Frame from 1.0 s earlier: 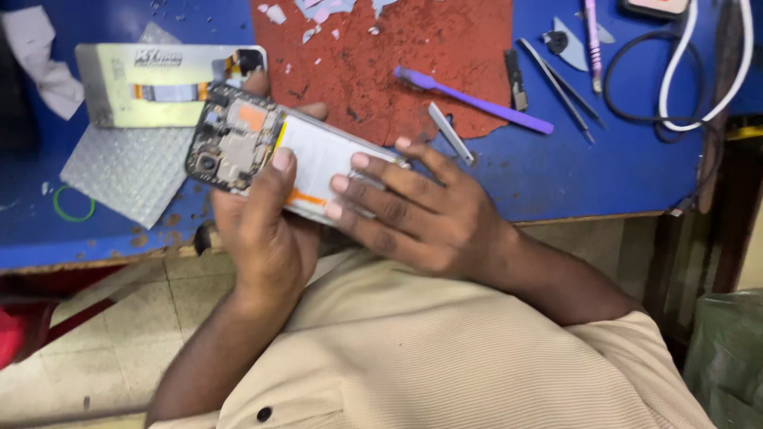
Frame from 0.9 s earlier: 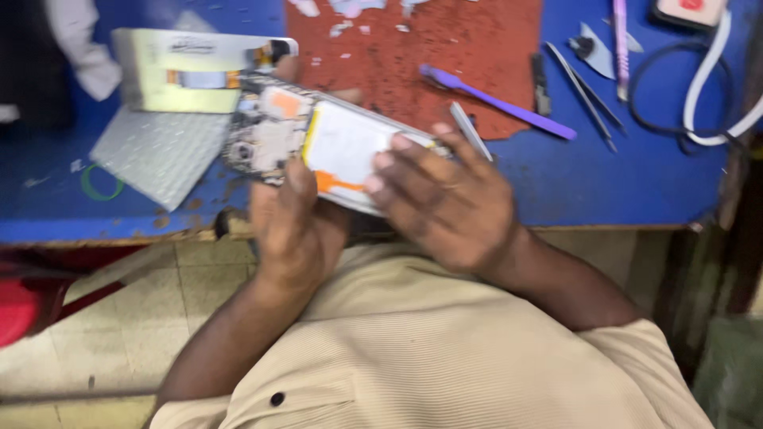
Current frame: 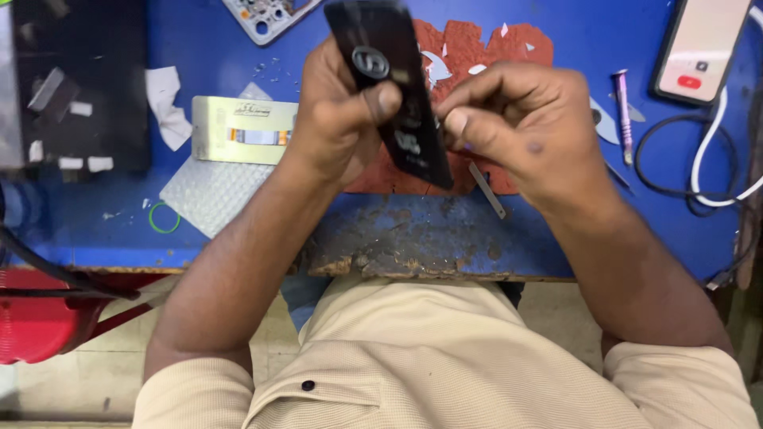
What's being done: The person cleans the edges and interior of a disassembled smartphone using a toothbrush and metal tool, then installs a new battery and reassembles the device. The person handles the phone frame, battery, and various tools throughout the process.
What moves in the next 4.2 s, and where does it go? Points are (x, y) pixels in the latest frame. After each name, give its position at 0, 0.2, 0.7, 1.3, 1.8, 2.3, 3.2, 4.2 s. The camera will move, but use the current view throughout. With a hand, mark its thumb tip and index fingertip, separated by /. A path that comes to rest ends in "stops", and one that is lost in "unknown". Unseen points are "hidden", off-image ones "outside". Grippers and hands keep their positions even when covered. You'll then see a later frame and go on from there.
smartphone with open back: (389, 91) (398, 114) stops
left hand: (402, 87)/(397, 56) (405, 122)/(402, 98) (412, 122)/(406, 104) (415, 119)/(413, 94) stops
right hand: (453, 113)/(449, 109) (450, 147)/(454, 141) (447, 146)/(453, 146) (449, 145)/(457, 145) (451, 146)/(461, 144) stops

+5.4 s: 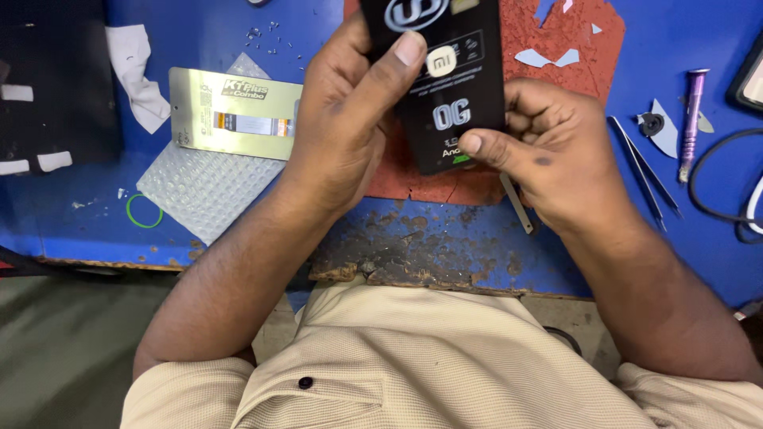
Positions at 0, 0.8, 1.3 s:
smartphone with open back: (439, 57) (472, 37) (473, 37)
left hand: (407, 37)/(424, 26) (455, 95)/(454, 60) (455, 96)/(457, 60)
right hand: (467, 139)/(461, 109) (483, 122)/(484, 89) (490, 119)/(491, 72)

